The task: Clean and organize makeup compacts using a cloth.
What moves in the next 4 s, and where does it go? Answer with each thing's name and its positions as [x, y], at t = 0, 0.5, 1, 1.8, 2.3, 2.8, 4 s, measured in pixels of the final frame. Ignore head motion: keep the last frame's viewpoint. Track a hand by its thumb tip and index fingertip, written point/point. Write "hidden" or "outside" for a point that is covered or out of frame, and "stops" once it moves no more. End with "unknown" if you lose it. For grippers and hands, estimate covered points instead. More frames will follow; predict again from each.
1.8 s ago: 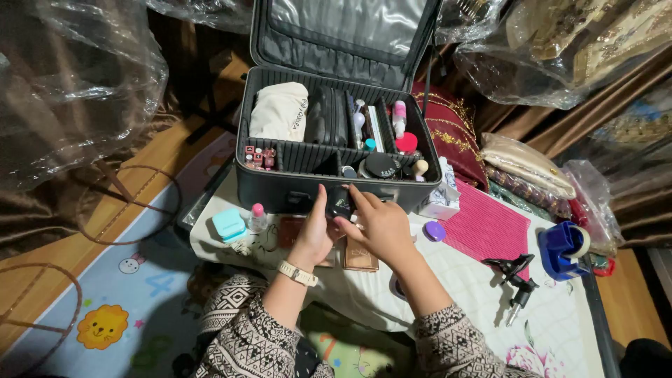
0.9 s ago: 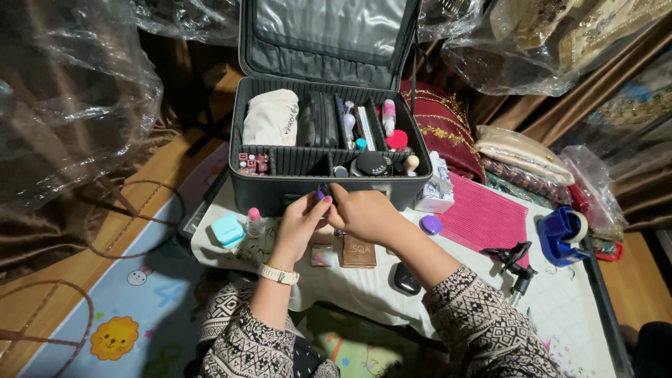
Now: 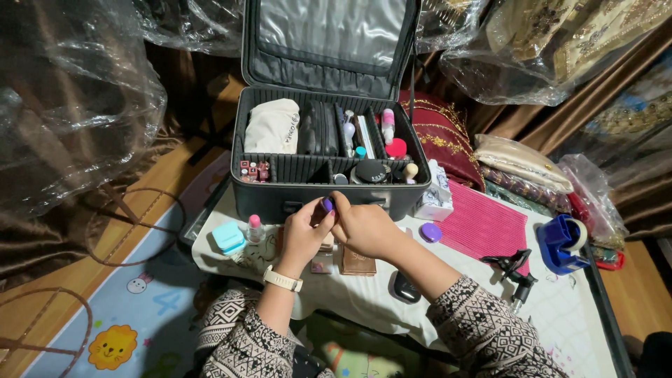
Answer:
purple and black powder compact: [328, 205] [324, 202] [337, 206] [332, 221] [335, 221] [336, 222] [342, 229]
stained white cloth: hidden hidden [387, 227] [381, 214] [381, 223] [382, 206] [359, 190]
left hand: [334, 214]/[326, 199] [330, 209]/[323, 197] [314, 205]/[326, 187] [320, 197]/[324, 205] [322, 200]/[326, 206] [324, 197]/[328, 205] [329, 204]/[335, 207]
right hand: [335, 222]/[338, 195] [336, 221]/[335, 193] [368, 169]/[354, 171] [400, 182]/[381, 173] [383, 205]/[396, 200] [393, 198]/[395, 197] [345, 202]/[338, 194]

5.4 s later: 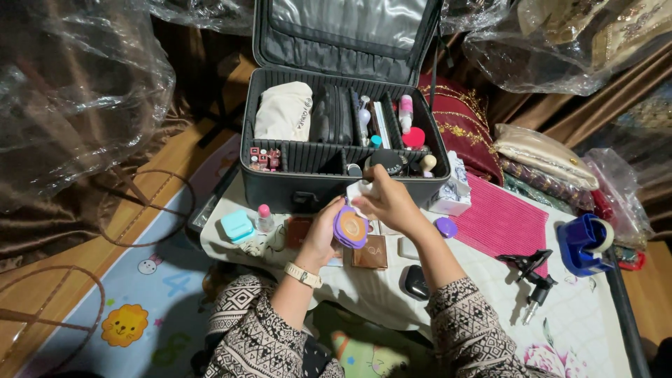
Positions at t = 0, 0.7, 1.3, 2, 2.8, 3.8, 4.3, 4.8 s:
purple and black powder compact: [351, 226] [347, 224] [349, 227] [340, 211] [340, 212] [333, 207] stops
stained white cloth: [359, 193] [371, 201] [358, 188] [356, 182] [363, 186] [371, 240] [351, 234] [351, 223]
left hand: [342, 202]/[353, 196] [342, 199]/[353, 190] [341, 203]/[350, 195] [324, 194]/[329, 178] [321, 196]/[326, 178] [312, 191]/[318, 177] [317, 186]/[318, 188] [327, 194]/[333, 180]
right hand: [354, 204]/[365, 180] [370, 204]/[366, 175] [340, 203]/[362, 182] [364, 181]/[356, 165] [355, 197]/[356, 164] [382, 221]/[385, 216] [354, 208]/[362, 208] [356, 198]/[357, 200]

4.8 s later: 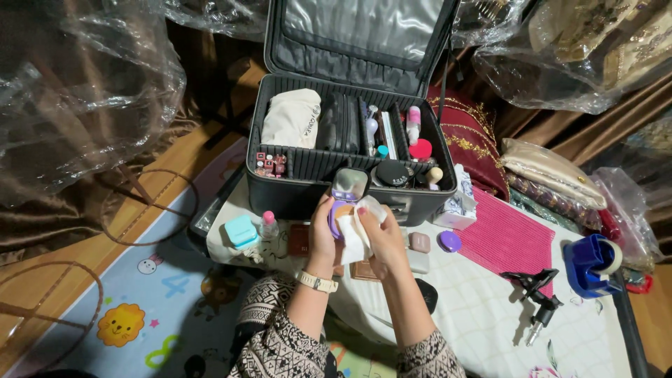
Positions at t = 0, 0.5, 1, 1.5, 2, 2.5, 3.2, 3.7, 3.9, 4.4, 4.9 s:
purple and black powder compact: [342, 211] [343, 213] [351, 217] [348, 210] [351, 209] [349, 220] [349, 214] [338, 215] [334, 215] [343, 226] [352, 225]
stained white cloth: [358, 231] [400, 246] [388, 257] [389, 263] [362, 269] [374, 239] [355, 236] [347, 225] [341, 239] [357, 224] [370, 230]
left hand: [336, 201]/[342, 188] [326, 190]/[329, 193] [330, 189]/[353, 186] [351, 205]/[337, 174] [360, 211]/[337, 169] [342, 195]/[352, 190] [333, 192]/[359, 192] [346, 198]/[359, 186] [328, 197]/[347, 187] [329, 195]/[356, 187] [334, 194]/[357, 190]
right hand: [364, 207]/[365, 208] [412, 223]/[412, 211] [395, 204]/[379, 192] [388, 215]/[376, 216] [369, 216]/[363, 220] [380, 239]/[379, 218] [349, 230]/[372, 218] [345, 210]/[355, 203] [336, 225]/[344, 206] [367, 217]/[357, 210] [373, 228]/[364, 203]

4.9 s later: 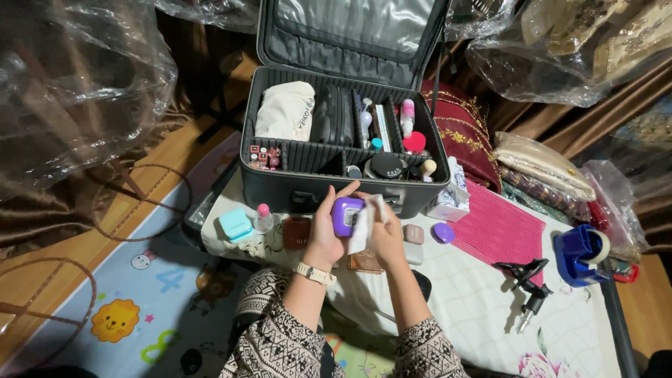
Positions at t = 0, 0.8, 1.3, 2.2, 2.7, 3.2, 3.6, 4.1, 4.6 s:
purple and black powder compact: [348, 216] [381, 232] [414, 252] [439, 286] [440, 287] [432, 289] stops
stained white cloth: [365, 222] [392, 252] [427, 303] [463, 302] [465, 304] [503, 293] [478, 286] [401, 269] [377, 266]
left hand: [329, 186]/[353, 182] [364, 206]/[370, 205] [409, 246]/[411, 230] [436, 276]/[432, 267] [427, 266]/[430, 262] [394, 249]/[399, 241] [394, 235]/[403, 224] [395, 268]/[391, 254] [369, 241]/[370, 235]
right hand: [368, 220]/[359, 195] [374, 246]/[380, 233] [427, 266]/[418, 254] [441, 313]/[452, 273] [443, 311]/[454, 275] [493, 285]/[501, 264] [499, 271]/[483, 251] [410, 257]/[410, 245] [391, 265]/[389, 261]

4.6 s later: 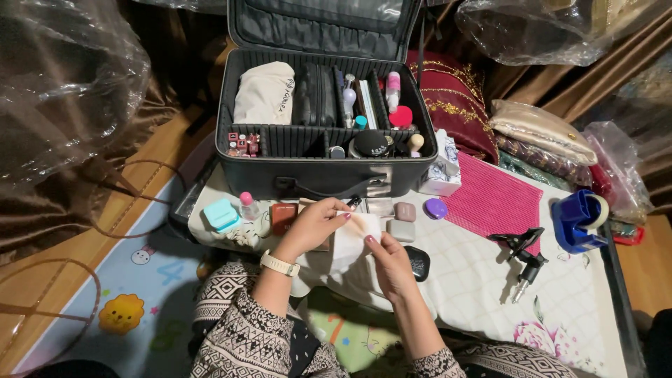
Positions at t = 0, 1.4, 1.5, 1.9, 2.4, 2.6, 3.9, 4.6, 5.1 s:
stained white cloth: [354, 239] [387, 226] [360, 220] [345, 222] [342, 210] [334, 185] [301, 159] [297, 167] [312, 158]
bronze square compact: [322, 244] [360, 224] [352, 226] [343, 214] [340, 194] [329, 171] hidden hidden [299, 174]
left hand: [344, 216]/[347, 209] [354, 249]/[357, 202] [359, 251]/[358, 204] [338, 230]/[342, 184] [339, 228]/[327, 159] [290, 153]/[322, 130] [278, 153]/[298, 149] [282, 144]/[309, 142] [285, 149]/[303, 149]
right hand: [367, 238]/[366, 233] [384, 236]/[379, 234] [364, 242]/[355, 223] [347, 223]/[341, 224] [337, 206]/[360, 186] [331, 183]/[358, 161] [292, 156]/[323, 140] [287, 164]/[321, 146] [316, 142]/[319, 145]

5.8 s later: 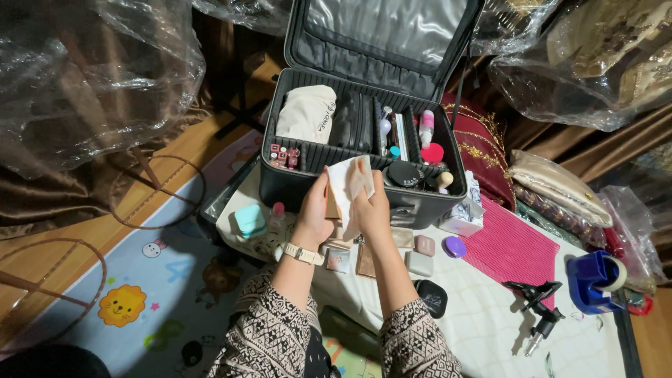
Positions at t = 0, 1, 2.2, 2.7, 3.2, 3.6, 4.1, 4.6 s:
stained white cloth: [350, 189] [362, 188] [345, 205] [336, 212] [356, 189] [337, 190] [354, 192] [356, 196]
bronze square compact: [335, 200] [340, 196] [337, 184] [341, 189] [338, 190] [339, 190] [340, 190] [339, 195]
right hand: [360, 186]/[358, 178] [369, 188]/[368, 172] [347, 195]/[359, 163] [333, 212]/[362, 162] [359, 170]/[366, 173] [331, 179]/[363, 169] [366, 175]/[371, 165] [364, 176]/[373, 164]

